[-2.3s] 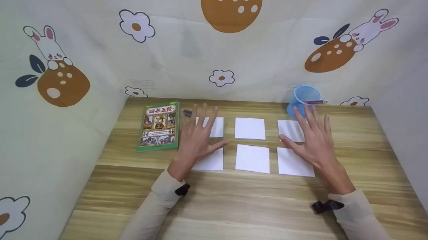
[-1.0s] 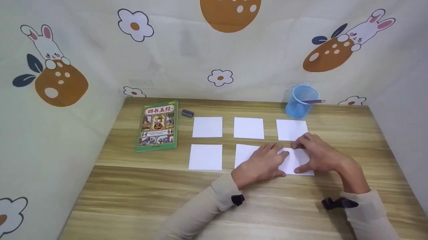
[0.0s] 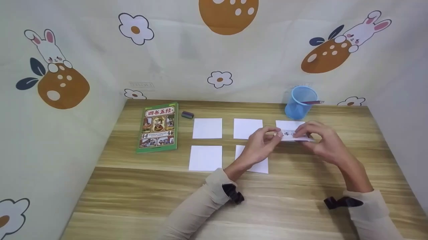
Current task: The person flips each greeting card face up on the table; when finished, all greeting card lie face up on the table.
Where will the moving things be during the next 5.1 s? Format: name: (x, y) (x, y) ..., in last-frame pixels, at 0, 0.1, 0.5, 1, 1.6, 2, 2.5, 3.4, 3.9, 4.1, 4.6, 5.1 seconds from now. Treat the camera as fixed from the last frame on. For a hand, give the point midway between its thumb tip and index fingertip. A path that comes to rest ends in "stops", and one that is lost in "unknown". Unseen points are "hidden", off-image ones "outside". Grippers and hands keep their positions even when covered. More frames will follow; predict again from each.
white card with red calligraphy 桃李满天下: (294, 135) (292, 138) (293, 150) (295, 162) stops
card with pink carnations: (252, 160) (252, 160) (252, 160) (252, 160) (252, 160) (252, 160) (252, 159) (250, 147) (248, 146) (248, 143) (250, 157) (253, 158)
left hand: (278, 134) (278, 138) (283, 150) (281, 170) (248, 162) (244, 163) (245, 160) (247, 140) (241, 142) (237, 137) (246, 151) (241, 158)
right hand: (294, 142) (292, 146) (285, 147) (283, 156) (270, 152) (254, 158) (256, 155) (252, 142) (253, 142) (254, 140) (252, 150) (253, 154)

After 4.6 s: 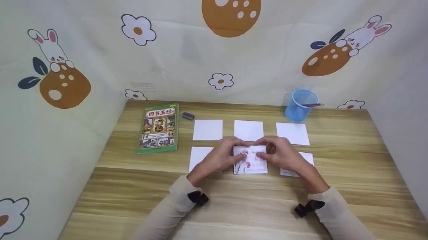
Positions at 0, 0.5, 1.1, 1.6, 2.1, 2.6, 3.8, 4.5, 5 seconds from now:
white card with red calligraphy 师恩难忘: (205, 159) (205, 159) (206, 159) (206, 160) (210, 155) (218, 134) (214, 150) (207, 156) (207, 160)
left hand: (246, 153) (241, 160) (214, 165) (207, 163) (211, 149) (215, 132) (212, 141) (207, 147) (209, 158)
right hand: (252, 152) (253, 156) (234, 154) (212, 159) (214, 149) (222, 129) (218, 143) (214, 155) (216, 161)

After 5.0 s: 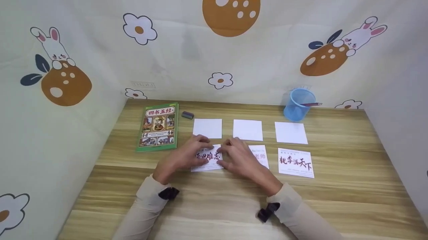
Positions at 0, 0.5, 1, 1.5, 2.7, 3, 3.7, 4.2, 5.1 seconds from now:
left hand: (208, 157) (231, 151) (272, 144) (281, 132) (282, 137) (287, 128) (276, 133) (274, 128) (284, 151)
right hand: (215, 159) (265, 143) (296, 137) (296, 137) (301, 128) (294, 126) (288, 128) (289, 131) (294, 136)

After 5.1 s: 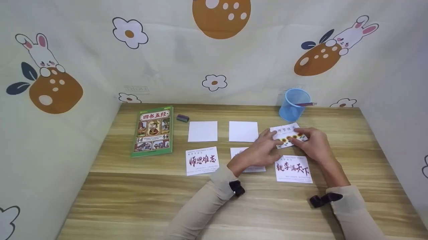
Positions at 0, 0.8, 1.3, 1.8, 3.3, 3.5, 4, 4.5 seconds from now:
left hand: (280, 152) (282, 162) (275, 154) (234, 136) (232, 128) (236, 128) (236, 131) (236, 141)
right hand: (290, 136) (291, 135) (290, 131) (249, 136) (242, 127) (241, 129) (251, 131) (250, 136)

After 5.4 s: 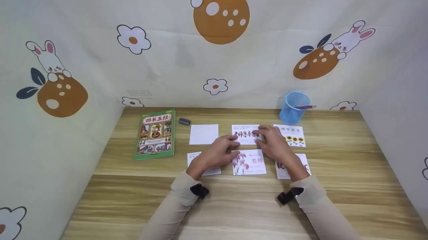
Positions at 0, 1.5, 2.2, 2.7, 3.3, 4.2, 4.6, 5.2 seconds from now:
card with plum blossom branch: (204, 134) (204, 134) (206, 131) (212, 127) (214, 126) (207, 128) stops
left hand: (237, 151) (190, 136) (195, 131) (198, 127) (207, 129) (201, 130) (194, 126) (195, 128)
right hand: (252, 139) (213, 147) (211, 148) (219, 130) (212, 126) (218, 130) (218, 129) (219, 133)

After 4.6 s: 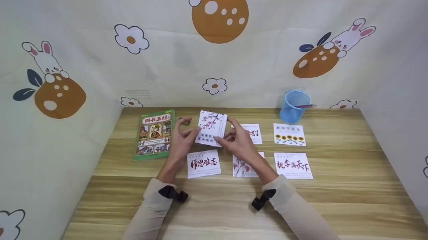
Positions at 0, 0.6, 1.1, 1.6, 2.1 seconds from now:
card with plum blossom branch: (211, 129) (210, 128) (207, 134) stops
left hand: (194, 126) (195, 128) (197, 140) (195, 143) (199, 145)
right hand: (217, 129) (219, 133) (214, 143) (211, 148) (211, 152)

